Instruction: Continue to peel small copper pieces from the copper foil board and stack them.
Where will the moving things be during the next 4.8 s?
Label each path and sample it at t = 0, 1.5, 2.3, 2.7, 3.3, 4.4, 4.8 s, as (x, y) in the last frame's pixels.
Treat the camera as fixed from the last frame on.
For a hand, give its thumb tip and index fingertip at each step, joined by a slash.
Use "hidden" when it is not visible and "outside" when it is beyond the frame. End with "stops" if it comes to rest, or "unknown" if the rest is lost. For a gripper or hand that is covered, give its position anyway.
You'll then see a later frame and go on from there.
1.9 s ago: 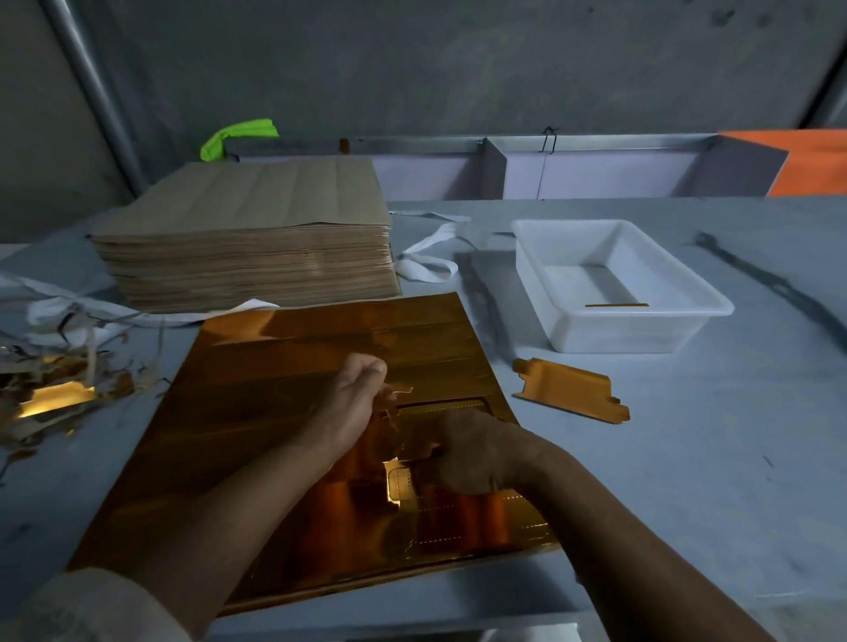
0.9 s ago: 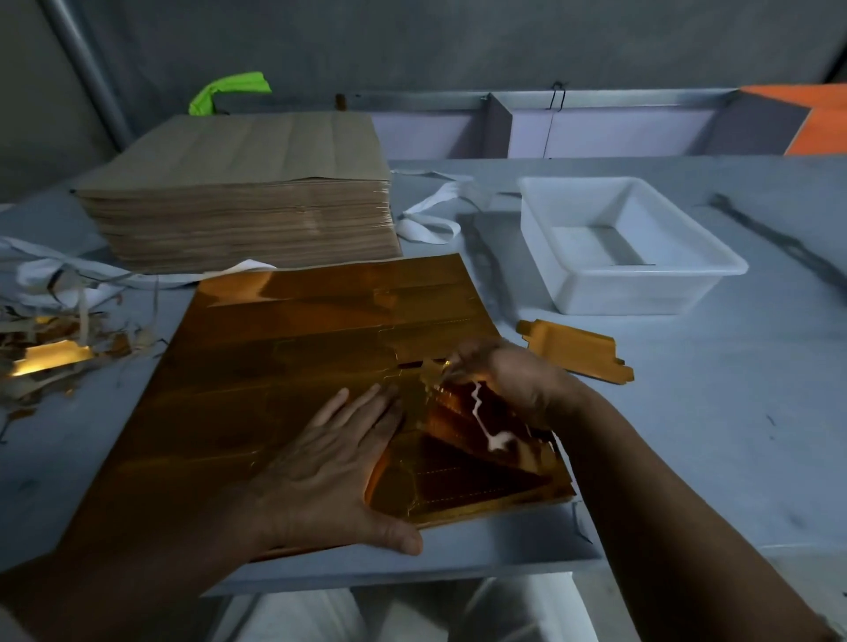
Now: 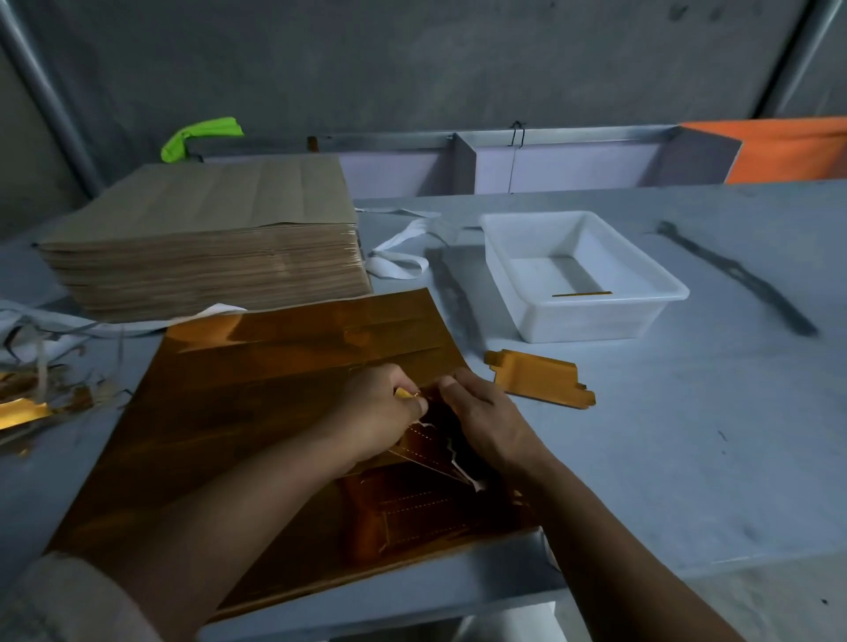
large copper foil sheet: (271, 417) (271, 417) (271, 417) (271, 417) (271, 417) (308, 384) (287, 392)
small copper foil piece: (434, 437) (421, 404) (421, 402) (422, 400) (459, 321) (545, 383) (545, 383)
left hand: (428, 396)/(422, 395) (379, 389)/(381, 399) (324, 391)/(344, 398) (344, 326)/(347, 351) (415, 317)/(418, 314) (408, 406)/(392, 349) (393, 382)/(383, 357)
right hand: (442, 372)/(431, 399) (466, 379)/(461, 394) (470, 377)/(465, 396) (469, 379)/(463, 397) (423, 409)/(429, 414) (434, 413)/(433, 411) (436, 382)/(433, 392)

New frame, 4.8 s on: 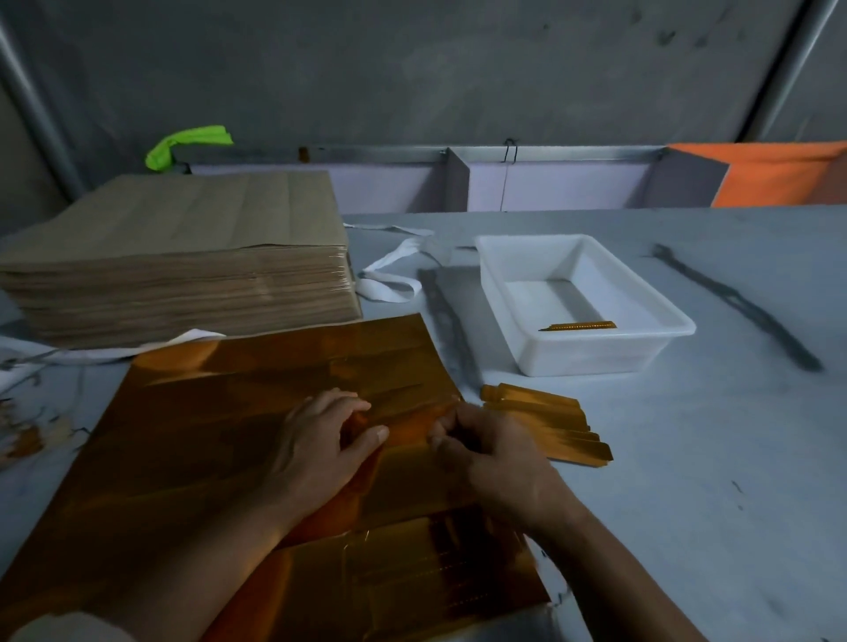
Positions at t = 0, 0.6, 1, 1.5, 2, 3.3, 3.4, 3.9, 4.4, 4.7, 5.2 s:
large copper foil sheet: (258, 457) (242, 456) (242, 452) (243, 450) (242, 439) (279, 438) (281, 438) (267, 378) (277, 379) (301, 448) (232, 411)
small copper foil piece: (417, 424) (407, 403) (400, 399) (404, 391) (412, 395) (320, 355) (353, 343) (536, 385) (546, 413) stops
small copper foil piece: hidden hidden hidden hidden hidden hidden hidden hidden hidden (404, 370) (378, 372)
left hand: (383, 424)/(372, 394) (351, 402)/(358, 375) (337, 420)/(330, 374) (343, 415)/(330, 374) (371, 360)/(363, 375) (270, 369)/(285, 369) (301, 361)/(311, 357) (492, 357)/(492, 348) (529, 360)/(511, 357) (401, 340)/(399, 324) (369, 389)/(339, 335)
right hand: (431, 433)/(428, 445) (387, 401)/(380, 420) (401, 414)/(389, 422) (424, 411)/(426, 419) (418, 402)/(404, 412) (452, 393)/(418, 399) (443, 392)/(410, 404) (435, 393)/(403, 412) (429, 399)/(396, 409) (428, 393)/(399, 408) (417, 330)/(374, 340)

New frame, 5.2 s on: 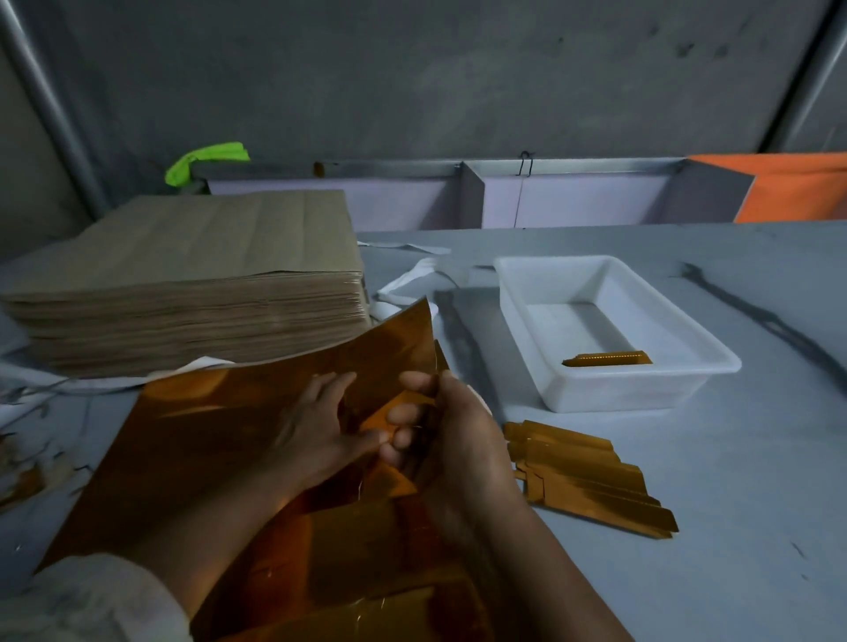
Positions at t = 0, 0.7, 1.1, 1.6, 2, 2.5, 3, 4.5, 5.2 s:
large copper foil sheet: (238, 457) (227, 464) (228, 460) (225, 454) (222, 448) (208, 419) (244, 464) (261, 414) (227, 423)
small copper foil piece: (394, 417) (399, 392) (402, 389) (399, 386) (389, 404) (399, 391) (368, 408) (574, 453) (574, 453)
left hand: (383, 428)/(353, 367) (365, 414)/(364, 381) (329, 393)/(341, 362) (334, 397)/(342, 366) (320, 381)/(312, 358) (376, 388)/(375, 374) (343, 405)/(351, 389) (432, 331)/(445, 320) (366, 359)/(362, 328)
right hand: (437, 372)/(391, 382) (375, 360)/(373, 389) (401, 392)/(390, 402) (421, 390)/(404, 397) (430, 402)/(418, 413) (456, 369)/(414, 389) (442, 395)/(427, 400) (437, 387)/(414, 405) (366, 354)/(387, 348)

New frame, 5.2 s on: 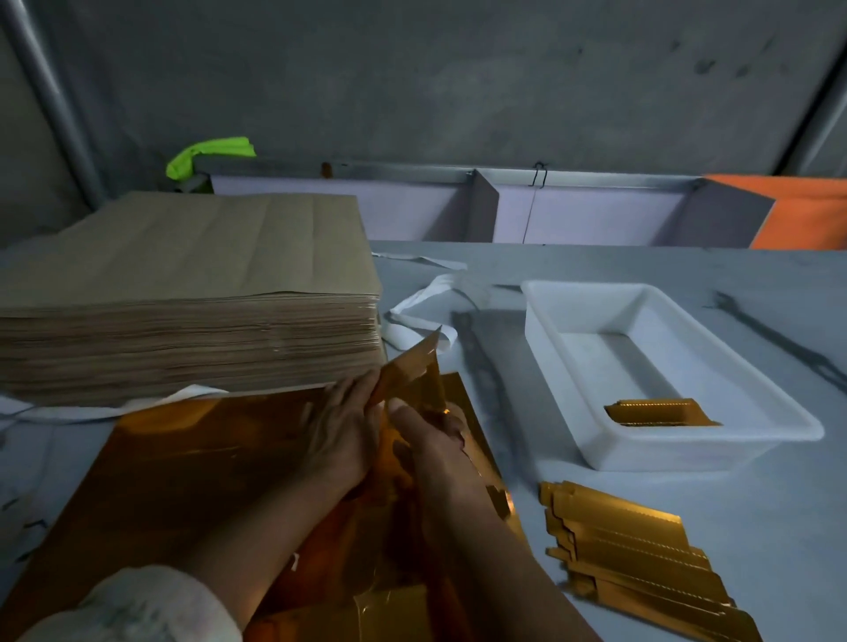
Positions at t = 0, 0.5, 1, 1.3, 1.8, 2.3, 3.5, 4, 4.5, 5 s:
large copper foil sheet: (212, 483) (192, 471) (188, 481) (193, 481) (165, 471) (215, 535) hidden (223, 475) stops
small copper foil piece: (413, 384) (396, 387) (409, 391) (405, 406) (401, 425) (386, 446) hidden hidden hidden (742, 593)
small copper foil piece: (664, 614) (664, 614) (664, 614) (664, 614) (664, 614) (664, 614) (664, 614) (664, 614) outside outside
left hand: (379, 395)/(375, 358) (333, 395)/(333, 364) (334, 403)/(333, 376) (340, 402)/(325, 370) (379, 426)/(373, 415) (351, 446)/(350, 428) unknown
right hand: (385, 401)/(409, 392) (396, 402)/(384, 411) (419, 403)/(406, 400) (423, 425)/(403, 431) (417, 427)/(395, 451) (459, 441)/(435, 446) unknown

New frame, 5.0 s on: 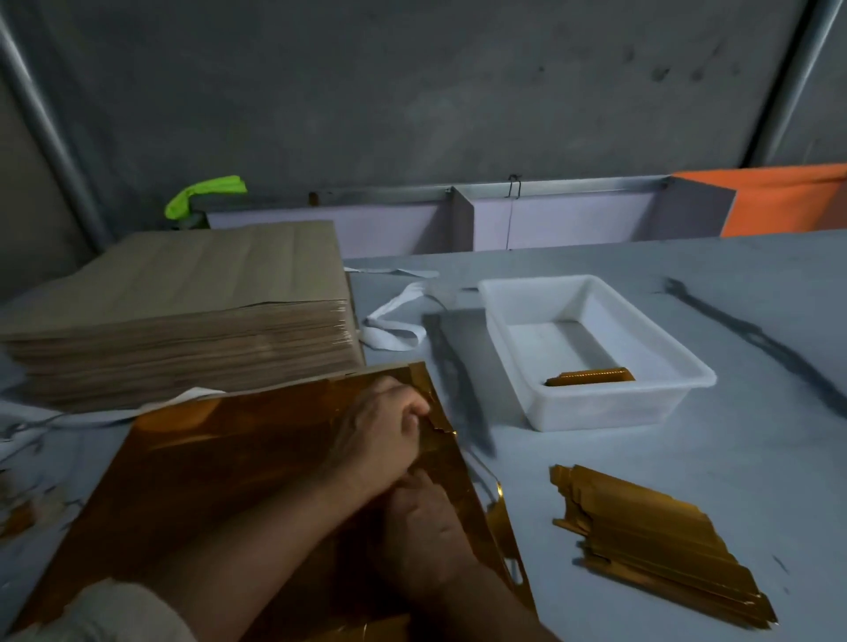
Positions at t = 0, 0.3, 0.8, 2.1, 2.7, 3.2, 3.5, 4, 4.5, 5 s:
large copper foil sheet: (218, 483) (218, 483) (218, 483) (218, 483) (238, 513) (231, 503) (223, 482) (272, 521) (268, 534) (244, 518)

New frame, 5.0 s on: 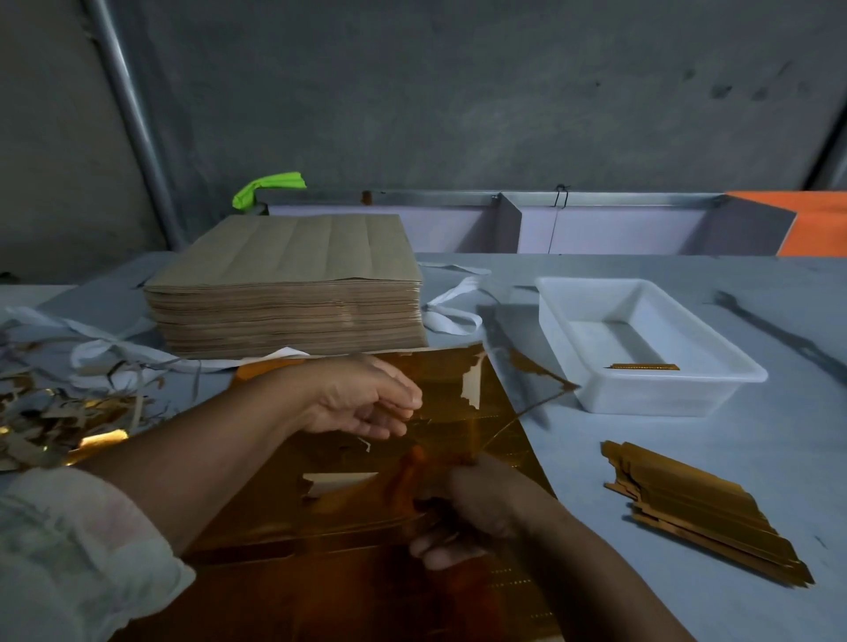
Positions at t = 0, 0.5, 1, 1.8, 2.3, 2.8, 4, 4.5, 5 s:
large copper foil sheet: (311, 470) (333, 411) (342, 370) (376, 412) (445, 413) (475, 320) hidden (373, 434) (373, 433)
small copper foil piece: hidden hidden hidden hidden hidden hidden (485, 470) (486, 478) (502, 468)
left hand: (417, 407)/(423, 402) (402, 312)/(404, 306) (232, 292)/(246, 295) (309, 336)/(315, 335) (395, 243)/(412, 265) (398, 185)/(416, 200) unknown
right hand: (409, 488)/(402, 501) (453, 395)/(437, 413) (482, 385)/(457, 403) (471, 447)/(457, 461) unknown

